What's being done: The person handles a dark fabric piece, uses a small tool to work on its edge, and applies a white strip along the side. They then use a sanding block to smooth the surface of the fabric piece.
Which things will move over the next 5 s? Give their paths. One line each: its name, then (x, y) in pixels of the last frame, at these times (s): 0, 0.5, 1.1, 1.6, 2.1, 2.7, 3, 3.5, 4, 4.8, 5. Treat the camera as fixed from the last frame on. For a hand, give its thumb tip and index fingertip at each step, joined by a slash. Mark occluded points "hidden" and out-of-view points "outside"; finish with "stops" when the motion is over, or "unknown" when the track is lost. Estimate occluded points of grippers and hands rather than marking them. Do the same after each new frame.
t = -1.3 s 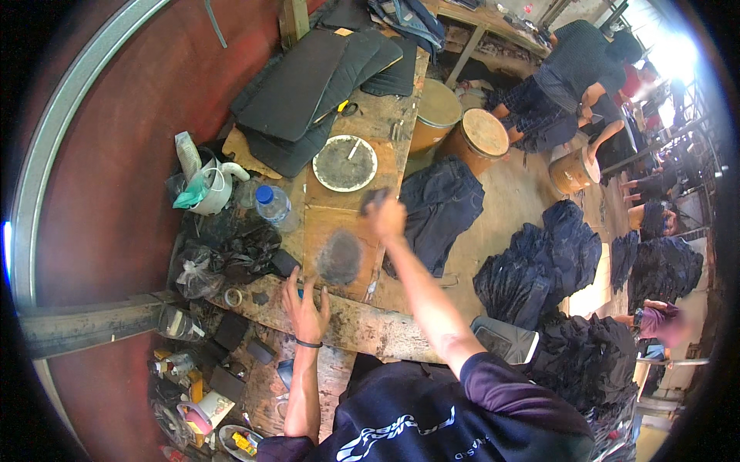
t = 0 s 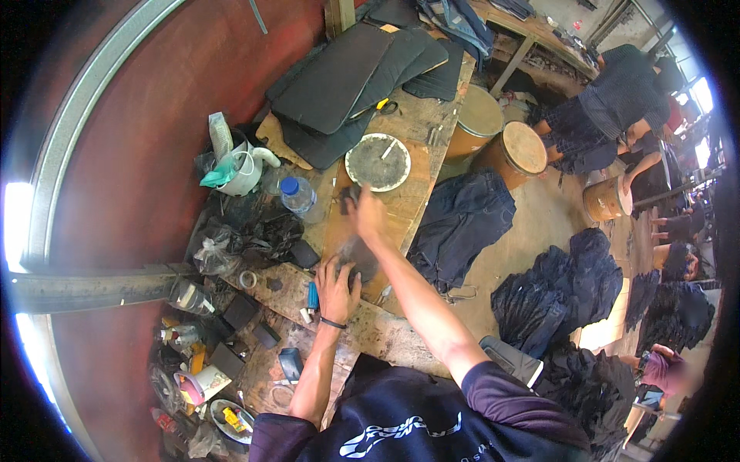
dark sanding block: (349, 199) (403, 211) (376, 242) (399, 249) (377, 254) (415, 270) (368, 277) (369, 281) (374, 262) (445, 206) (404, 233)
left hand: (356, 276)/(352, 264) (354, 287)/(349, 273) (333, 291)/(317, 271) (368, 287)/(367, 280) (292, 289)/(283, 286) (292, 299)/(283, 291) (292, 301)/(283, 294) (290, 300)/(282, 295) (289, 300)/(283, 298) (342, 274)/(339, 267) (334, 275)/(330, 267)
right hand: (350, 200)/(362, 190) (400, 212)/(415, 204) (374, 246)/(388, 235) (401, 246)/(418, 245) (374, 260)/(387, 250) (412, 268)/(426, 264) (369, 283)/(378, 273) (376, 287)/(380, 275) (374, 271)/(379, 253) (439, 205)/(455, 203) (404, 242)/(416, 236)

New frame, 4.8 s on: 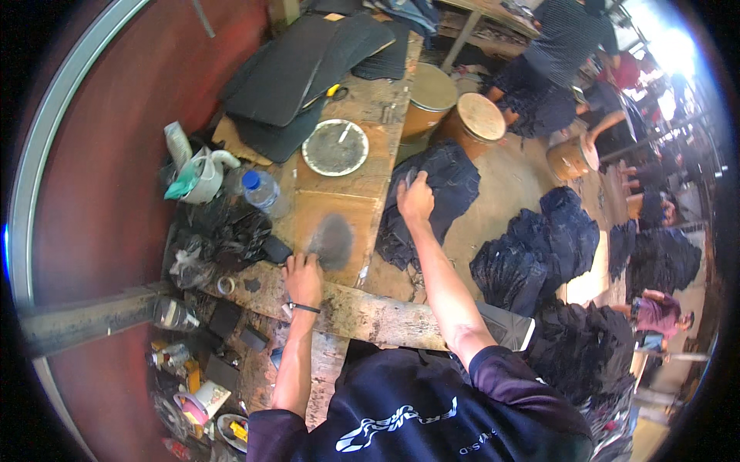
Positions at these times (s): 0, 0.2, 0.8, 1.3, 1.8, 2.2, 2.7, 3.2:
dark sanding block: (408, 180) (371, 212) (321, 225) (321, 225) hidden hidden hidden hidden
left hand: (317, 264)/(313, 257) (309, 266)/(304, 259) (258, 276)/(245, 273) (301, 248)/(291, 239) (298, 242)/(284, 243) (359, 248)/(343, 246) (388, 258)/(371, 254) (393, 262)/(372, 265)
right hand: (401, 180)/(418, 177) (373, 222)/(384, 215) (444, 281)/(454, 269) (532, 318)/(536, 316) (608, 348)/(614, 361) (518, 309)/(513, 310) (516, 305)/(507, 312) (523, 306)/(525, 308)

